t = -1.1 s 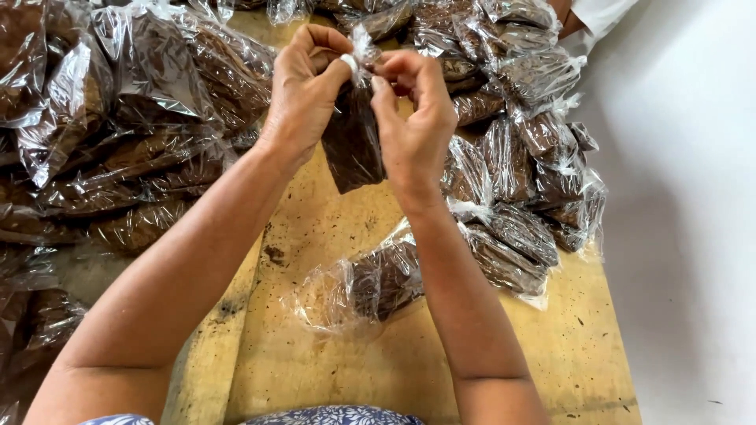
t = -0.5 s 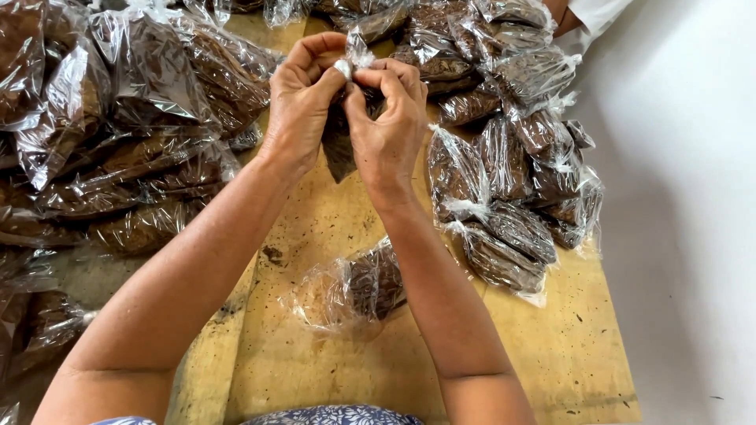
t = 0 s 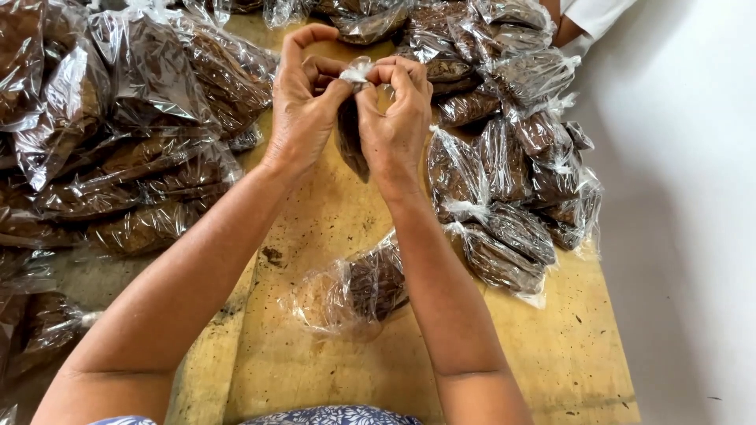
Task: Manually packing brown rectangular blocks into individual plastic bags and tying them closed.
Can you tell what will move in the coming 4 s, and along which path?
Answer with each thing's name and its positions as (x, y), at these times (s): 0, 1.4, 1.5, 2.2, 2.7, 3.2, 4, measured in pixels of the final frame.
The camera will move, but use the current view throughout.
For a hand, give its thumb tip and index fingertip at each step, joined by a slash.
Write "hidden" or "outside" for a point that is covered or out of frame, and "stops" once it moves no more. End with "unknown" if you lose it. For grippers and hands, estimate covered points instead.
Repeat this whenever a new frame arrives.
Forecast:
clear plastic bag of brown blocks with knotted top: (352, 130) (346, 134) (347, 141) (295, 115) outside (12, 56) hidden
left hand: (353, 79)/(330, 36) (360, 139)/(363, 85) (363, 145)/(366, 110) (323, 115)/(302, 50) (41, 23)/(34, 43) (21, 10)/outside (277, 213)/(287, 155)
right hand: (362, 87)/(367, 84) (390, 85)/(385, 78) (396, 84)/(390, 80) (375, 129)/(375, 116) (362, 161)/(370, 144) stops

